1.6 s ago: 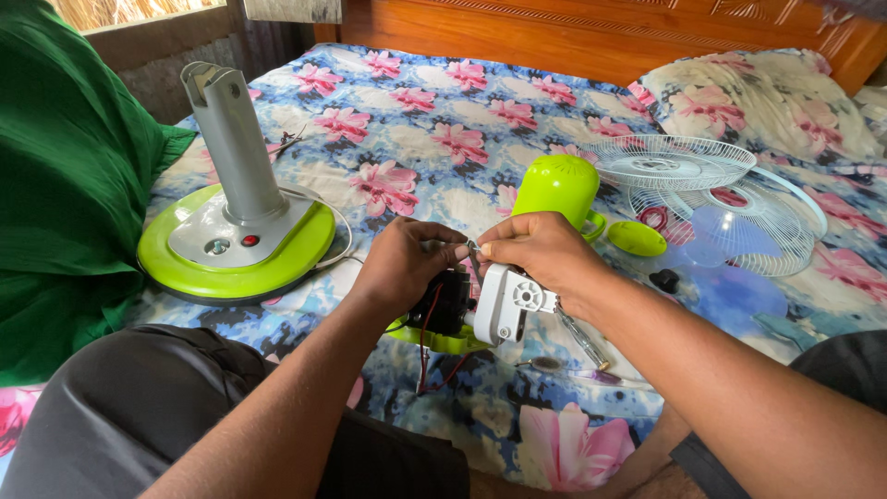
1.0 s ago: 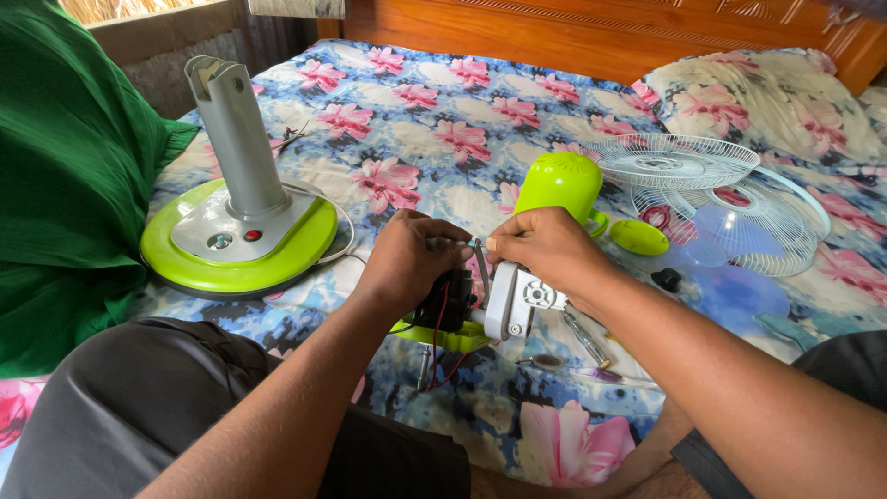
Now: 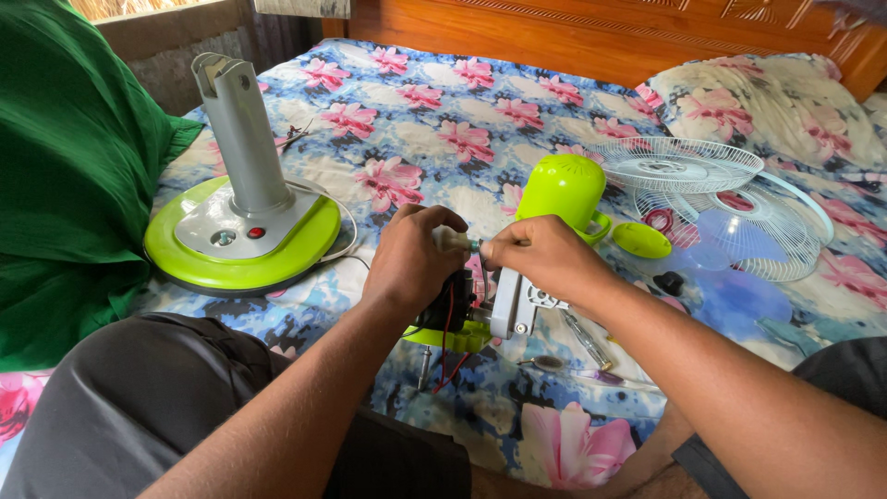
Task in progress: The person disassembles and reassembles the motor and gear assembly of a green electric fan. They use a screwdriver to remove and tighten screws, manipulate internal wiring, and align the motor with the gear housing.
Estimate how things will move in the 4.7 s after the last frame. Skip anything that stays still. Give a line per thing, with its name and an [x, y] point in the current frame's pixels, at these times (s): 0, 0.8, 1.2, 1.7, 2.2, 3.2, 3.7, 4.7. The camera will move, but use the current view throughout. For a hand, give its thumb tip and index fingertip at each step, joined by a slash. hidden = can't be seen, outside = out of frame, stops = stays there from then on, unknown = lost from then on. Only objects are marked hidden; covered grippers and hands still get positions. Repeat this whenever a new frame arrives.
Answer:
fan motor and gear assembly: [463, 305] [462, 306] [461, 306] [451, 296] [437, 294] [452, 304] [451, 300] [446, 297]
left hand: [462, 258]/[456, 228] [465, 259]/[450, 217] [459, 259]/[459, 217] [437, 252]/[457, 232] [440, 248]/[446, 236] [469, 261]/[472, 248] [459, 256]/[466, 242] [448, 251]/[459, 239]
right hand: [488, 253]/[489, 260] [488, 258]/[495, 259] [509, 234]/[505, 255] [585, 277]/[581, 275] [553, 340]/[563, 333] [475, 252]/[482, 260] [504, 246]/[505, 253] [553, 300]/[559, 297]

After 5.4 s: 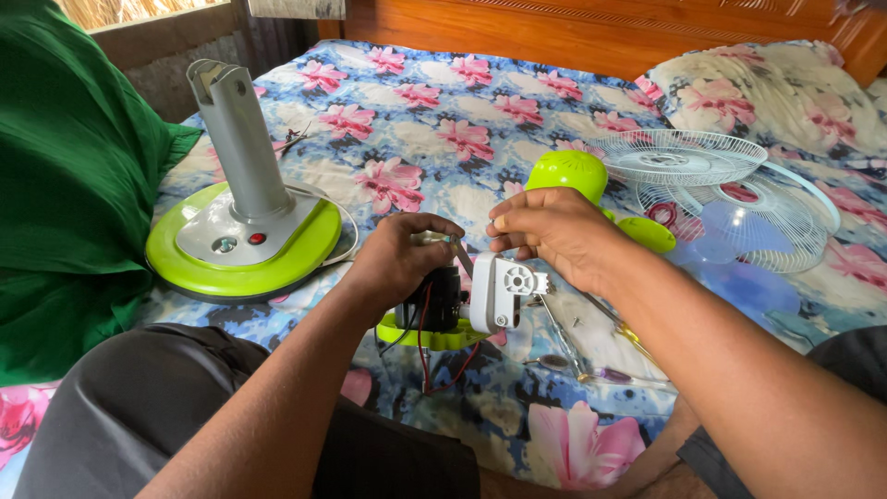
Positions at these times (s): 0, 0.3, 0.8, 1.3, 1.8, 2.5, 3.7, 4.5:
clear-handled tester screwdriver: [565, 344] [565, 344] [565, 344] [565, 344] [565, 344] [565, 344] [562, 343] [533, 240]
right hand: [500, 220]/[497, 220] [483, 244]/[484, 234] [478, 250]/[474, 243] [472, 246]/[481, 245] [473, 250]/[478, 246] [474, 247]/[480, 249] [562, 337]/[579, 341] [537, 248]/[540, 244]

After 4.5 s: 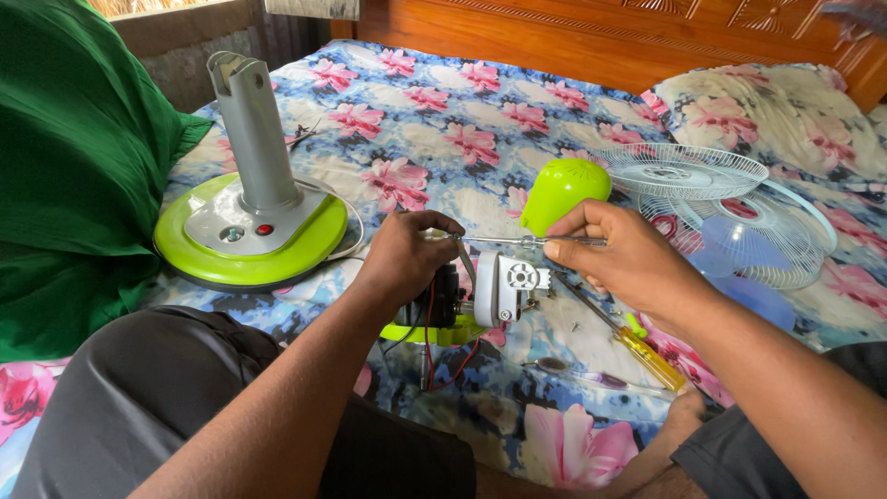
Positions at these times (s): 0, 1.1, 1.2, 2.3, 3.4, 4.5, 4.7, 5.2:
clear-handled tester screwdriver: [552, 241] [559, 240] [559, 240] [562, 238] [549, 255] [552, 260] stops
left hand: [456, 248]/[458, 239] [463, 250]/[464, 243] [464, 251]/[465, 243] [469, 252]/[468, 244] [477, 259]/[477, 246] stops
right hand: [548, 252]/[551, 248] [559, 257]/[560, 235] [559, 257]/[561, 234] [561, 255]/[564, 231] [554, 255]/[559, 262] [558, 257]/[559, 278] [557, 258]/[561, 276] [549, 275]/[556, 267]

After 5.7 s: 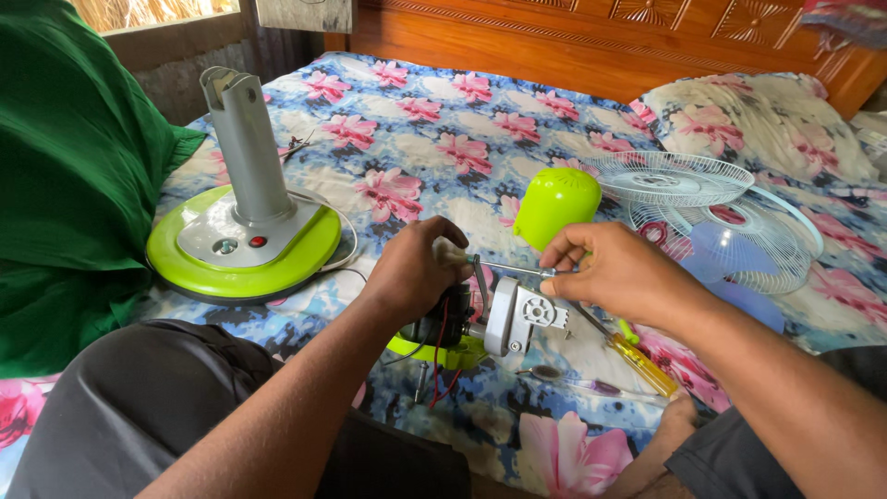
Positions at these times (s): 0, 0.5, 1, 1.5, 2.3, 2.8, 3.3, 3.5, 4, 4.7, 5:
clear-handled tester screwdriver: [546, 273] [540, 275] [540, 280] [543, 278] [537, 286] [548, 280] [539, 277] [527, 272] [509, 269] [559, 288] [567, 308]
left hand: [468, 272]/[461, 253] [466, 274]/[455, 261] [471, 275]/[459, 264] [473, 271]/[463, 263] [477, 269]/[462, 264] [471, 269]/[462, 262] [479, 273]/[465, 266] [480, 272]/[464, 267] [483, 273]/[465, 268] [493, 277]/[469, 270] [491, 282]/[473, 270]
right hand: [543, 288]/[543, 273] [535, 287]/[540, 277] [536, 278]/[538, 283] [532, 277]/[543, 284] [530, 285]/[537, 297] [542, 295]/[540, 278] [537, 287]/[547, 284] [529, 276]/[543, 280] [516, 274]/[520, 267] [498, 267]/[514, 283] [500, 276]/[504, 284]

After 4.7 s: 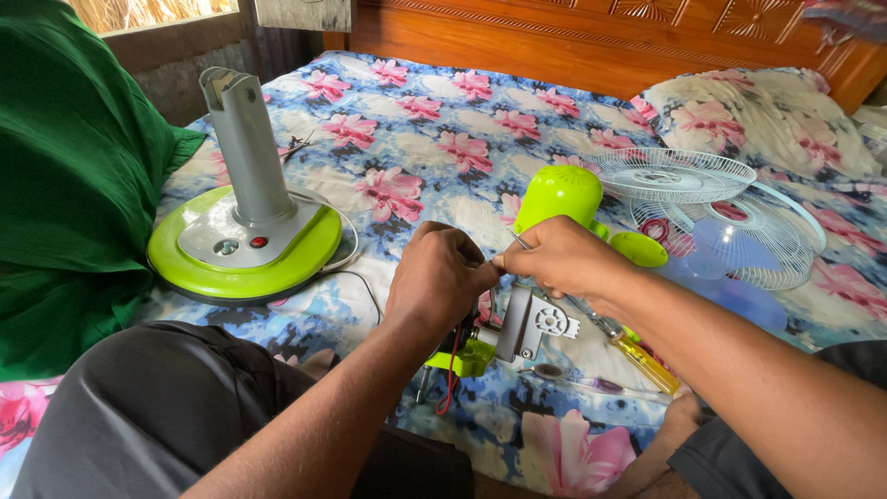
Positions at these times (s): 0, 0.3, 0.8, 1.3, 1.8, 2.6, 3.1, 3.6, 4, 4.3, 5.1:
clear-handled tester screwdriver: [561, 284] [570, 304] [573, 307] [578, 323] [653, 324] [566, 279] [554, 281] [528, 253] [527, 251] [522, 251] [593, 310]
left hand: [495, 273]/[471, 267] [494, 279]/[475, 267] [492, 282]/[495, 249] [496, 287]/[502, 268] [490, 279]/[494, 262] [484, 273]/[480, 260] [484, 275]/[482, 261] [485, 274]/[483, 256] [482, 273]/[481, 255] [482, 273]/[479, 253] [473, 268]/[472, 252]
right hand: [500, 263]/[516, 279] [502, 273]/[506, 281] [502, 269]/[512, 277] [506, 274]/[520, 281] [586, 311]/[595, 313] [506, 265]/[508, 270] [494, 269]/[496, 274] [491, 262]/[500, 276] [492, 268]/[500, 276] [492, 261]/[501, 278] [540, 281]/[534, 275]

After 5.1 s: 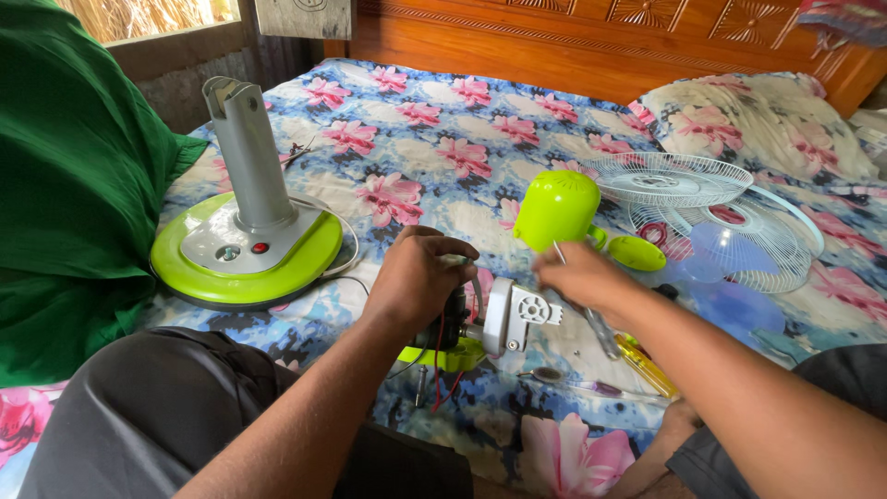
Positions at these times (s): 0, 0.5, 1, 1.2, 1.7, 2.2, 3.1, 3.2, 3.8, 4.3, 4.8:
fan motor and gear assembly: [455, 317] [416, 293] [450, 315] [455, 319] [455, 320] [457, 324] [458, 323] [460, 321] [449, 307] [444, 313] [445, 314]
clear-handled tester screwdriver: [590, 312] [596, 334] [604, 363] [604, 363] [604, 363] hidden hidden hidden [597, 360] [535, 255] [538, 263]
small metal screw: hidden hidden [505, 239] [483, 262] [476, 265] [479, 263] [480, 264] [480, 261] hidden hidden hidden
left hand: [471, 271]/[470, 256] [417, 249]/[418, 243] [464, 270]/[463, 259] [475, 274]/[471, 264] [474, 276]/[472, 258] [477, 277]/[474, 257] [472, 273]/[476, 256] [476, 277]/[474, 255] [462, 260]/[460, 248] stops
right hand: [538, 284]/[532, 278] [513, 338]/[507, 328] [518, 251]/[511, 245] [488, 265]/[488, 258] [481, 268]/[484, 268] [482, 261]/[493, 272] [481, 265]/[486, 269] [487, 267]/[493, 271] [599, 361]/[613, 352] [551, 267]/[552, 264] [544, 276]/[545, 268]

